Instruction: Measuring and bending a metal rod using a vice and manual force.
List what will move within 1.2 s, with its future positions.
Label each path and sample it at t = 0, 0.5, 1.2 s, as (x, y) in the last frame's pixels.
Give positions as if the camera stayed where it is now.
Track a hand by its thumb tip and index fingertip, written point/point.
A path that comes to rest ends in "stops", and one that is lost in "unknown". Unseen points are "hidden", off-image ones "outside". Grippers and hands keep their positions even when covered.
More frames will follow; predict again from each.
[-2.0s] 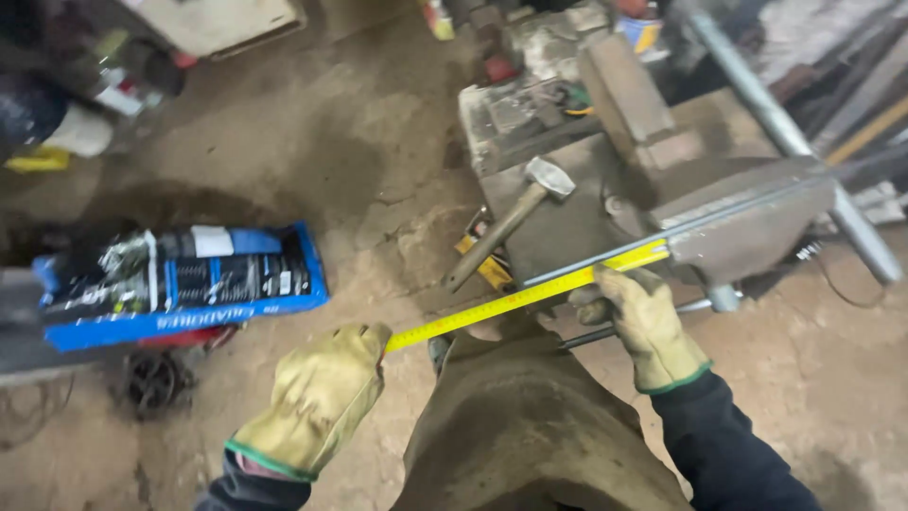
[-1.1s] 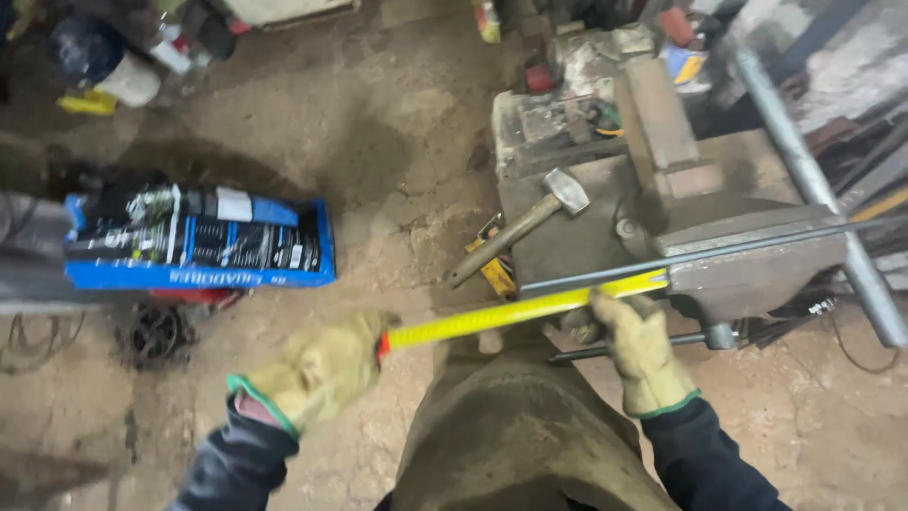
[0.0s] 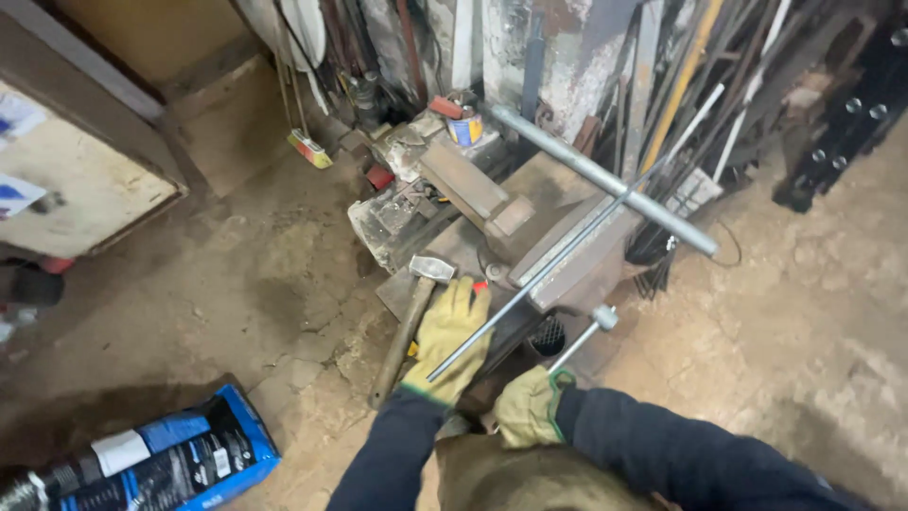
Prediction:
red tape measure with yellow blade: (480, 288) (477, 308) (477, 308)
thick galvanized steel pipe: (603, 179) (585, 181) (808, 382)
steel vice handle: (567, 353) (558, 378) (558, 378)
left hand: (486, 335)/(478, 292) (429, 384)/(433, 369) (430, 397)/(430, 390)
right hand: (514, 427)/(526, 419) (659, 255)/(689, 229) (734, 395)/(729, 415)

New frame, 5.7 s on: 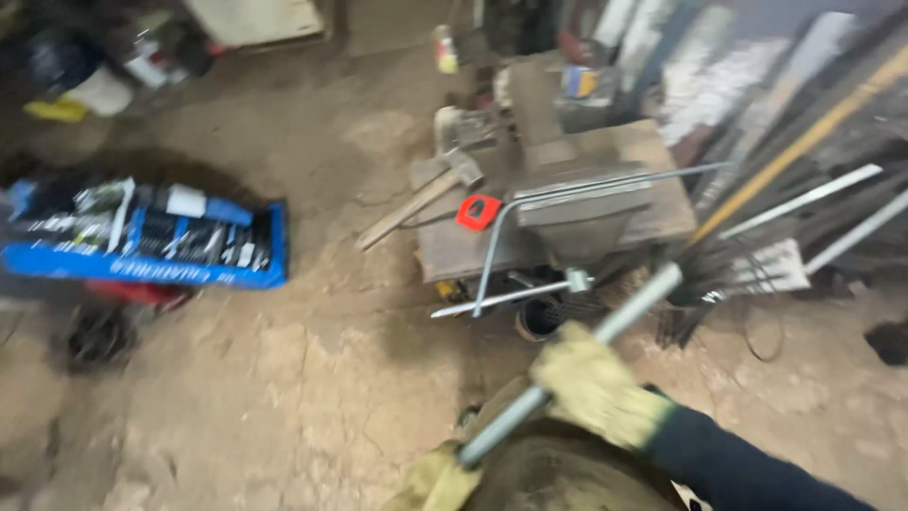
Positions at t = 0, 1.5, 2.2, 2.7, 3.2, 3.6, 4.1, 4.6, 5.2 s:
thin metal rod: (575, 189) (583, 187) (716, 160) (633, 472) outside outside outside outside outside
thick galvanized steel pipe: (570, 366) (733, 140) stops
steel vice handle: (506, 297) (545, 286) (695, 231) stops
left hand: (504, 510)/(500, 507) (522, 213)/(507, 221) (596, 185)/(589, 173) (609, 432)/(591, 399) outside outside outside outside outside
right hand: (553, 405)/(546, 380) (492, 316)/(494, 279) (661, 362)/(685, 358) (579, 492)/(591, 501) outside outside outside outside outside

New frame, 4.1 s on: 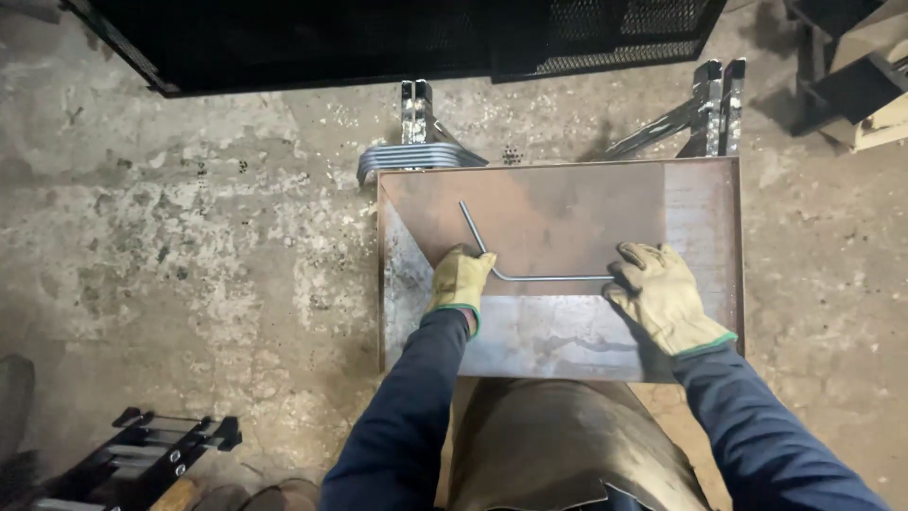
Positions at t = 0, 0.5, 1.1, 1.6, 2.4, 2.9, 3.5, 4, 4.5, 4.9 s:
thin metal rod: (531, 278) (531, 263) (528, 264) (529, 266) (532, 277) (502, 284) (496, 382) outside outside outside
left hand: (490, 253)/(464, 254) (494, 242)/(471, 249) (489, 239)/(470, 244) (493, 240)/(476, 245) (433, 284)/(438, 292) (409, 456)/(416, 464) outside outside outside outside
right hand: (610, 289)/(613, 263) (613, 277)/(614, 261) (611, 289)/(613, 273) (618, 294)/(616, 282) (614, 300)/(625, 266) (554, 294)/(558, 281) (504, 339)/(521, 355) outside outside outside

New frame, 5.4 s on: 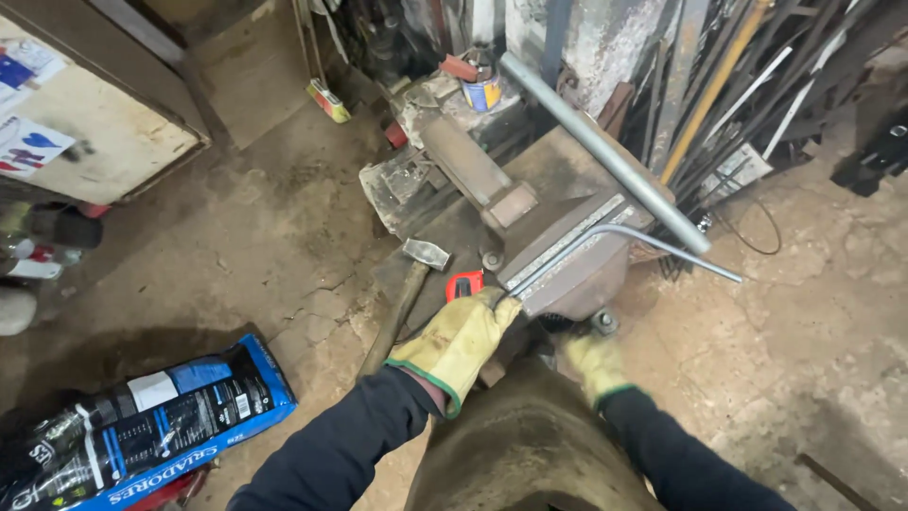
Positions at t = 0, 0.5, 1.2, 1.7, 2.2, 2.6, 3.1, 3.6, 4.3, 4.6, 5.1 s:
red tape measure with yellow blade: (464, 288) (464, 288) (470, 310) (485, 455) (373, 437) (373, 423) (415, 376) (423, 350) (435, 306) stops
steel vice handle: (602, 325) (481, 378) (481, 378) (481, 378) (481, 378) (481, 378) (481, 378) (483, 399) (592, 329) (597, 320) (513, 370)
left hand: (514, 302)/(505, 304) (405, 277)/(436, 280) (464, 338)/(450, 300) (472, 501)/(473, 403) (370, 449)/(387, 409) (370, 437)/(381, 395) (424, 401)/(412, 351) (483, 319)/(479, 302) (516, 304)/(501, 308) (513, 304)/(497, 305) (520, 298)/(507, 298)
right hand: (575, 341)/(568, 336) (577, 392)/(574, 377) (533, 414)/(535, 401) (507, 449)/(505, 427) (538, 361)/(527, 365) (534, 357)/(529, 366) (530, 406)/(534, 392) (523, 417)/(535, 385) (536, 359)/(550, 346) (596, 320)/(599, 319) (538, 391)/(528, 389)

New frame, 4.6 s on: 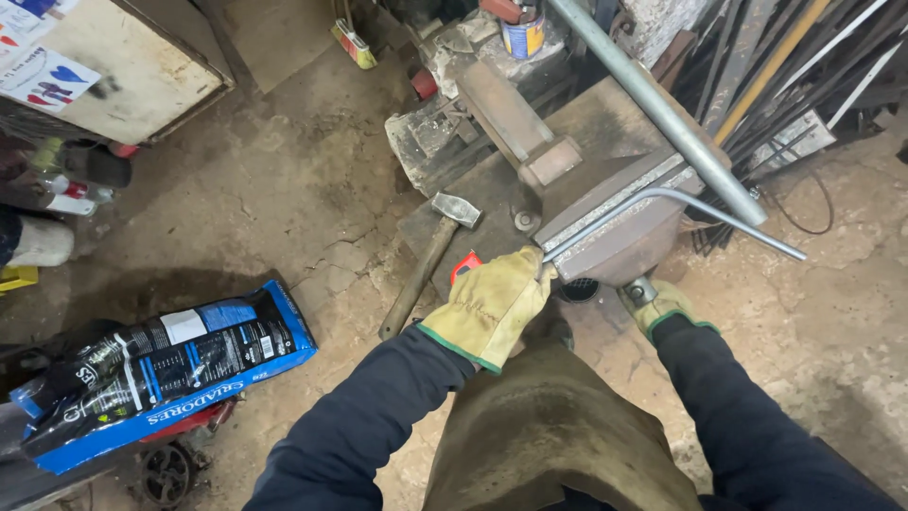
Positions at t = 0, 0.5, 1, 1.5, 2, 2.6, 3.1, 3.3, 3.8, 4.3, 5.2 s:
red tape measure with yellow blade: (465, 268) (465, 268) (478, 270) (491, 297) (496, 410) (464, 411) (406, 416) (389, 393) (410, 368) (421, 358) (486, 245)
steel vice handle: (637, 294) (570, 341) (498, 383) (498, 383) (498, 383) (498, 383) (498, 383) (498, 383) (498, 383) (496, 372) (650, 266)
left hand: (548, 271)/(529, 271) (556, 265)/(541, 264) (488, 288)/(472, 267) (516, 325)/(483, 287) (505, 453)/(497, 356) (466, 451)/(466, 359) (406, 456)/(424, 386) (389, 422)/(405, 372) (406, 388)/(418, 340) (428, 394)/(439, 335) (476, 287)/(473, 277)
right hand: (627, 293)/(629, 292) (564, 361)/(552, 358) (569, 377)/(579, 354) (535, 344)/(554, 320) (522, 414)/(523, 370) (511, 398)/(512, 358) (567, 315)/(555, 311) (563, 315)/(554, 318) (570, 329)/(563, 333) (503, 401)/(500, 353) (585, 299)/(603, 281)

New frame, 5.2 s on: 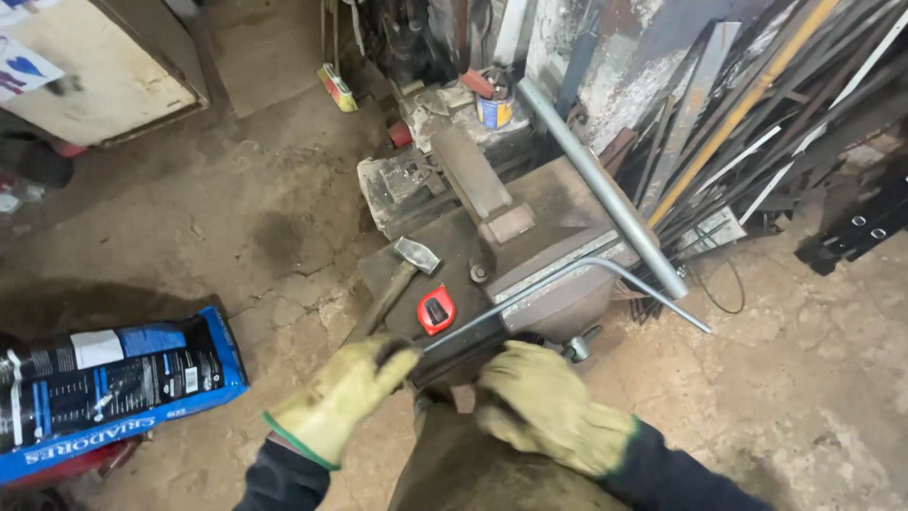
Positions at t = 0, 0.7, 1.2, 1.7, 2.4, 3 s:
thick galvanized steel pipe: (602, 187) (610, 248) (681, 381) (602, 499) (330, 428) (332, 408)
steel vice handle: (567, 352) (524, 374) stops
left hand: (411, 357)/(410, 346) (438, 365)/(420, 360) (402, 367)/(404, 365) outside/(353, 455) outside (217, 506)/(214, 496)
right hand: (514, 376)/(532, 359) (656, 385)/(673, 383) (638, 467)/(645, 479) (460, 494)/(472, 475) (345, 450)/(300, 483) (270, 469)/(283, 451)

